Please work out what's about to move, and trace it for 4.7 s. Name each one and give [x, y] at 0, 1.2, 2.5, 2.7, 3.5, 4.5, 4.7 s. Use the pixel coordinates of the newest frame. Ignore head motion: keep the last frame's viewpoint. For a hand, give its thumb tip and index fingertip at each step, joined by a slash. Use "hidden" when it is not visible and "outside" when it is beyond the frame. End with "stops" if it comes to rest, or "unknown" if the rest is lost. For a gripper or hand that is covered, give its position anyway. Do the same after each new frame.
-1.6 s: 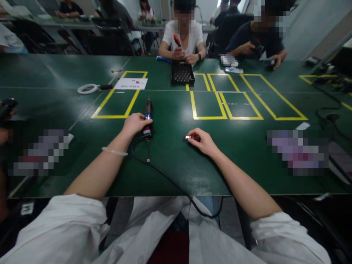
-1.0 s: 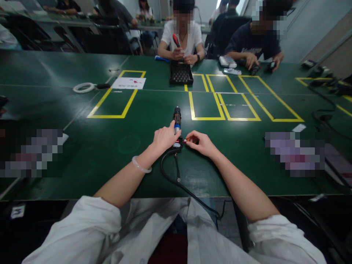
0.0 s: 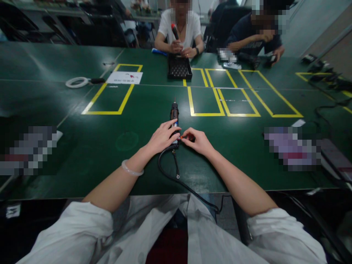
black and blue corded electric screwdriver: [174, 124] [175, 123] [126, 111] [112, 106] [104, 104] stops
small red and silver switch piece: [180, 138] [179, 138] hidden hidden [105, 115] [177, 134] [180, 138]
left hand: [180, 135]/[181, 130] [181, 142]/[180, 133] [133, 125]/[132, 120] [118, 119]/[118, 113] [109, 118]/[101, 114] [179, 137]/[179, 133] [179, 139]/[180, 135]
right hand: [182, 140]/[183, 138] [185, 137]/[185, 139] [188, 135]/[187, 137] [188, 135]/[187, 137] [187, 135]/[187, 138] [184, 140]/[183, 136] [182, 144]/[180, 137]

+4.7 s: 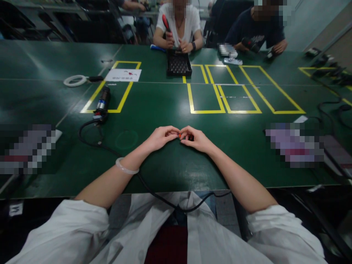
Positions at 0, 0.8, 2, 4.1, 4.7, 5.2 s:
black and blue corded electric screwdriver: [102, 103] [102, 103] [102, 103] [136, 112] [179, 121] [179, 121]
left hand: [179, 137]/[180, 133] [182, 138]/[180, 138] [180, 141]/[179, 136] [143, 119]/[136, 113] [181, 131]/[178, 123] [181, 131]/[178, 123]

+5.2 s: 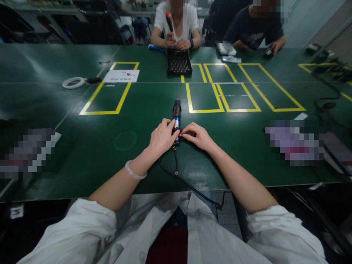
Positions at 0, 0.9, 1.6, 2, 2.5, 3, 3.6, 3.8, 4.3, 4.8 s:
black and blue corded electric screwdriver: [176, 121] [178, 120] [162, 119] [122, 113] [84, 105] [80, 106] stops
left hand: [179, 131]/[177, 123] [183, 136]/[182, 129] [165, 137]/[166, 129] [129, 127]/[127, 120] [92, 118]/[90, 111] [87, 116]/[79, 117] [178, 131]/[177, 129] [184, 133]/[183, 130] [181, 129]/[181, 135] [183, 138]/[181, 134]

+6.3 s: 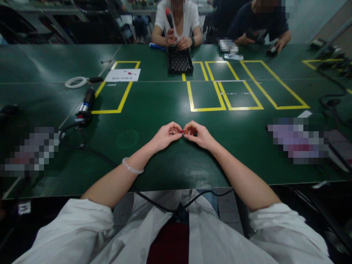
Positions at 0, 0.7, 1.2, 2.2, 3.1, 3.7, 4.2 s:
black and blue corded electric screwdriver: [86, 106] [86, 106] [86, 106] [86, 106] hidden [176, 118] [180, 119]
left hand: [184, 136]/[181, 132] [184, 135]/[182, 132] [184, 135]/[182, 132] [146, 113]/[146, 108] unknown

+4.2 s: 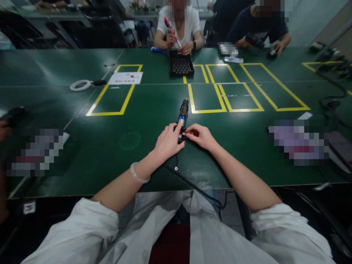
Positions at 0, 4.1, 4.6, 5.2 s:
black and blue corded electric screwdriver: [181, 121] [94, 105] stops
small red and silver switch piece: [184, 134] [96, 115] stops

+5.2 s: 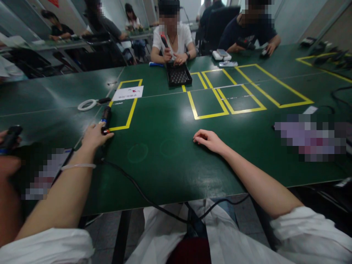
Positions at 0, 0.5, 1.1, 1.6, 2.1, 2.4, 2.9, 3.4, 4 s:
black and blue corded electric screwdriver: [105, 122] [104, 123] [115, 121] stops
small red and silver switch piece: [107, 131] [107, 131] [114, 129] [197, 138] [196, 140] [194, 138] stops
left hand: [116, 133]/[104, 123] [114, 132]/[103, 128] [118, 130]/[112, 129] [198, 141]/[197, 124] [197, 144]/[195, 134] [195, 142]/[191, 138] stops

